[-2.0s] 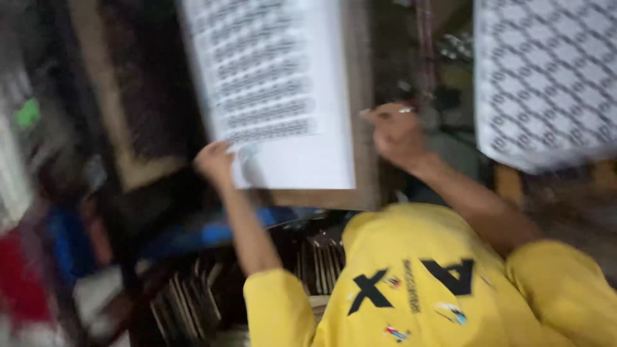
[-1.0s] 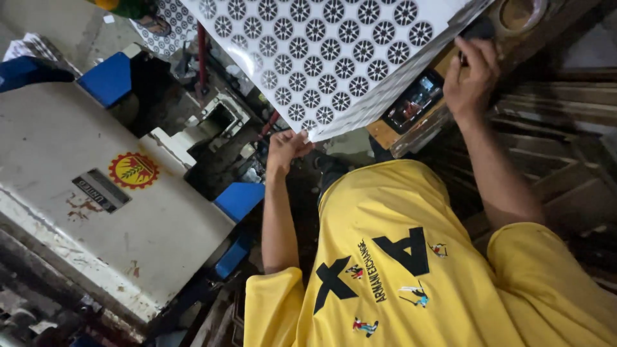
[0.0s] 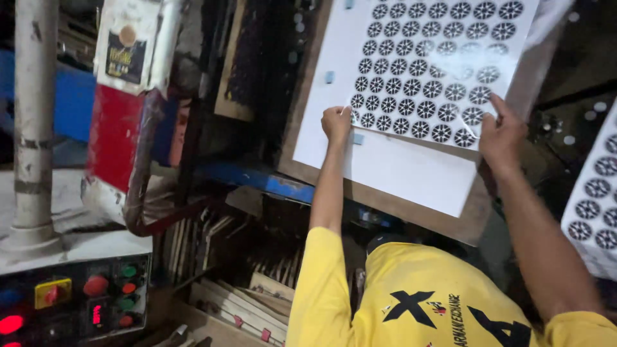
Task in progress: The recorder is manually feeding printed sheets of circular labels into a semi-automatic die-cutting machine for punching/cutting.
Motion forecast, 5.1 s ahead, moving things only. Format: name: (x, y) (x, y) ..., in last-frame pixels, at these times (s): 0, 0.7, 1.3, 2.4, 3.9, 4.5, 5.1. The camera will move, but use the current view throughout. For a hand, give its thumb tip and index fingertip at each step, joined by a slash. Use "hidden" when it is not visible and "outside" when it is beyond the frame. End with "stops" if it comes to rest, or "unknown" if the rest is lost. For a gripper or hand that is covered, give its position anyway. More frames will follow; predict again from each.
printed sheet of circular labels: (439, 53) (341, 29) (341, 29) (341, 29) hidden hidden hidden
printed sheet of circular labels: (598, 193) (598, 193) (596, 119) (465, 22) hidden hidden hidden
printed sheet of circular labels: hidden hidden hidden outside outside outside (424, 48)
left hand: (349, 105)/(348, 112) (378, 157)/(380, 162) (539, 209)/(547, 208) (362, 104)/(359, 108) (517, 198)/(509, 197) (595, 177)/(588, 181) (340, 97)/(336, 101)
right hand: (490, 117)/(494, 96) (558, 189)/(598, 170) (562, 193)/(578, 176) (507, 111)/(514, 90) (608, 293)/outside outside (471, 102)/(496, 73)

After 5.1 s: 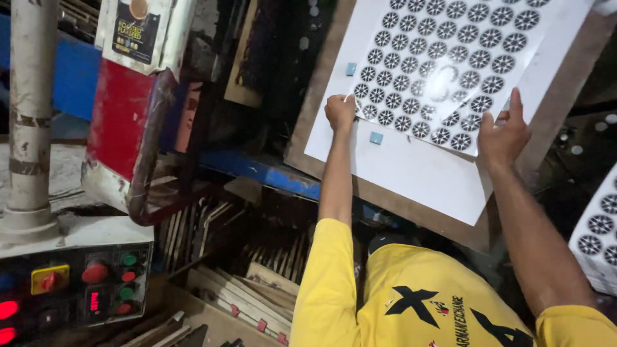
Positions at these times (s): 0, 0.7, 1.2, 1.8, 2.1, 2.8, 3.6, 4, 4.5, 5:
printed sheet of circular labels: (445, 58) hidden hidden hidden (372, 55) hidden hidden hidden hidden hidden
printed sheet of circular labels: (600, 231) (600, 231) outside outside (570, 98) (519, 55) (519, 55) (519, 55) (519, 55) hidden
printed sheet of circular labels: hidden hidden hidden outside outside outside outside outside outside (434, 73)
left hand: (351, 99)/(347, 102) (477, 193)/(473, 195) (520, 206)/(512, 206) (572, 192)/(570, 199) (393, 124)/(396, 132) (324, 119)/(322, 119) (531, 205)/(525, 212) outside (431, 150)/(434, 154) (339, 111)/(336, 119)
right hand: (489, 118)/(518, 90) (495, 262)/(495, 252) outside outside (581, 170)/(583, 147) (522, 164)/(527, 149) (546, 216)/(546, 210) outside (611, 183)/(599, 159) (479, 138)/(483, 129)

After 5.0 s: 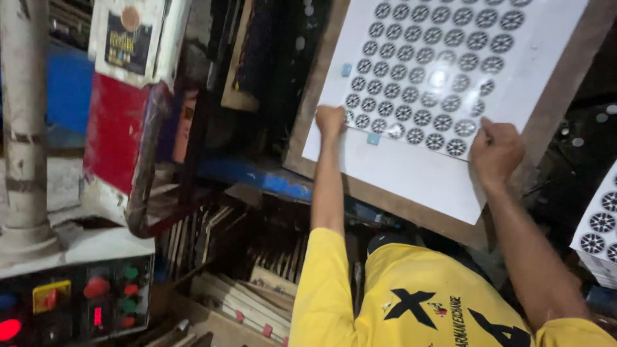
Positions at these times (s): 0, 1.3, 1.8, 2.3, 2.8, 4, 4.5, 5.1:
printed sheet of circular labels: (600, 227) (600, 227) outside (468, 40) (387, 27) (387, 27) (387, 27) hidden
printed sheet of circular labels: hidden hidden hidden (612, 186) (612, 186) outside (524, 48) (416, 31)
left hand: (338, 107)/(334, 115) (509, 143)/(500, 133) (568, 188)/(565, 186) (366, 88)/(363, 94) (319, 103)/(310, 99) outside (396, 117)/(400, 124) (306, 90)/(309, 90)
right hand: (481, 130)/(485, 120) (540, 194)/(540, 195) outside (524, 90)/(537, 65) (522, 118)/(523, 104) outside (592, 143)/(589, 119) (508, 114)/(506, 100)

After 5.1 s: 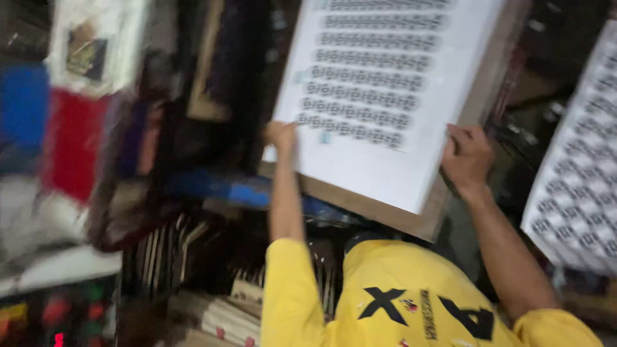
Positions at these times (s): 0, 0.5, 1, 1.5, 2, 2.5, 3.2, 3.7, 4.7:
printed sheet of circular labels: (371, 63) hidden hidden hidden (326, 72) hidden hidden hidden hidden
printed sheet of circular labels: (583, 173) (583, 173) (602, 171) outside (429, 80) (373, 70) hidden hidden hidden
printed sheet of circular labels: hidden hidden hidden (574, 196) (574, 196) (574, 196) (574, 196) (496, 116) (401, 65)
left hand: (279, 118)/(281, 118) (427, 190)/(431, 188) (494, 200)/(487, 210) (547, 192)/(544, 175) (344, 127)/(345, 132) (289, 134)/(288, 135) (472, 205)/(471, 200) (530, 193)/(529, 188) (315, 116)/(313, 119)
right hand: (457, 135)/(455, 123) (490, 203)/(524, 183) (508, 206)/(509, 206) outside (489, 141)/(489, 123) (453, 154)/(452, 142) (489, 200)/(499, 190) (587, 225)/(611, 209) (428, 135)/(435, 116)

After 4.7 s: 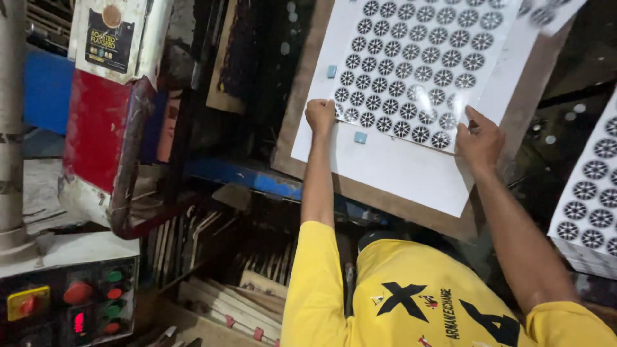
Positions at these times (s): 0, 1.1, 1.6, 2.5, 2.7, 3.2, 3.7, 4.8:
printed sheet of circular labels: (590, 193) outside outside (406, 56) (387, 57) hidden hidden hidden
printed sheet of circular labels: hidden hidden hidden (562, 201) (562, 201) (562, 201) outside (430, 55)
left hand: (331, 105)/(328, 108) (509, 212)/(508, 207) (583, 192)/(581, 184) (324, 100)/(323, 105) (299, 118)/(299, 123) (457, 211)/(460, 206) (498, 215)/(497, 214) (342, 100)/(343, 107)
right hand: (459, 130)/(469, 109) (525, 204)/(528, 197) outside (450, 122)/(459, 103) (453, 130)/(456, 115) (511, 196)/(551, 181) (522, 195)/(519, 194) (487, 106)/(502, 85)

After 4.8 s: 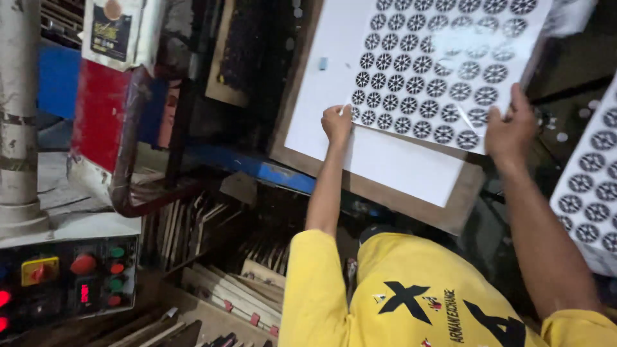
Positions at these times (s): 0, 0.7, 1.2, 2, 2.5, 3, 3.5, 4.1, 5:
printed sheet of circular labels: (439, 58) (339, 24) hidden hidden hidden hidden hidden hidden hidden
printed sheet of circular labels: (592, 183) (592, 183) outside (615, 136) (419, 62) (363, 38) hidden hidden hidden
printed sheet of circular labels: hidden hidden hidden outside outside outside outside (582, 147) (425, 54)
left hand: (351, 103)/(352, 109) (355, 151)/(358, 149) (514, 218)/(516, 214) (490, 156)/(491, 155) (336, 103)/(336, 108) (320, 123)/(318, 120) (496, 201)/(495, 200) (571, 190)/(570, 190) (337, 97)/(334, 101)
right hand: (498, 109)/(515, 88) (516, 175)/(544, 152) (517, 202)/(548, 181) outside (466, 120)/(482, 100) (507, 158)/(515, 141) (517, 199)/(537, 180) outside (461, 117)/(472, 96)

